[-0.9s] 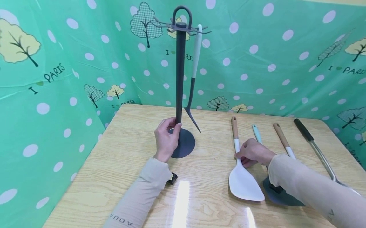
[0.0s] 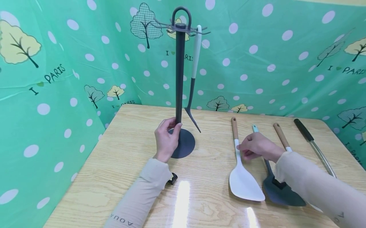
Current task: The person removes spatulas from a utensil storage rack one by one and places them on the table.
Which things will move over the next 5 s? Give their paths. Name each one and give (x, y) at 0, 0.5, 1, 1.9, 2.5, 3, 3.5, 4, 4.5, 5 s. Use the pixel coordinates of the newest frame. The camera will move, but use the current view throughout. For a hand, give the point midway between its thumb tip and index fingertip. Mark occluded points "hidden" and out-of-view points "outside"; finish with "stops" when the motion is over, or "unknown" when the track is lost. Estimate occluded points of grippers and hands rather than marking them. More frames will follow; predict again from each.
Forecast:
dark gray spatula with mint handle: (192, 89) (192, 89) (192, 89) (192, 89) (193, 89) (195, 91) (197, 93) (198, 94) (207, 94) (215, 95)
right hand: (239, 150) (233, 139) (218, 132) (194, 104) (186, 100) (188, 102) (191, 105) (191, 106) (198, 106) (207, 107)

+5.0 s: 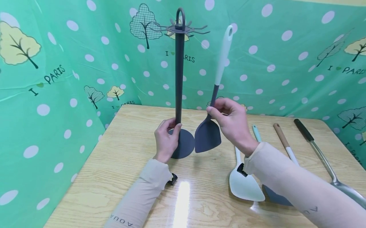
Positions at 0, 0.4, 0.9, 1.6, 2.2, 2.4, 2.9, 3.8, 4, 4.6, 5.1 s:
dark gray spatula with mint handle: (214, 95) (219, 99) (221, 107) (217, 120) (215, 130) (214, 134) (212, 140) (211, 150) (210, 151) stops
right hand: (207, 108) (212, 110) (214, 112) (214, 121) (212, 130) (211, 133) (209, 139) (208, 147) (208, 148) (208, 150) (207, 152)

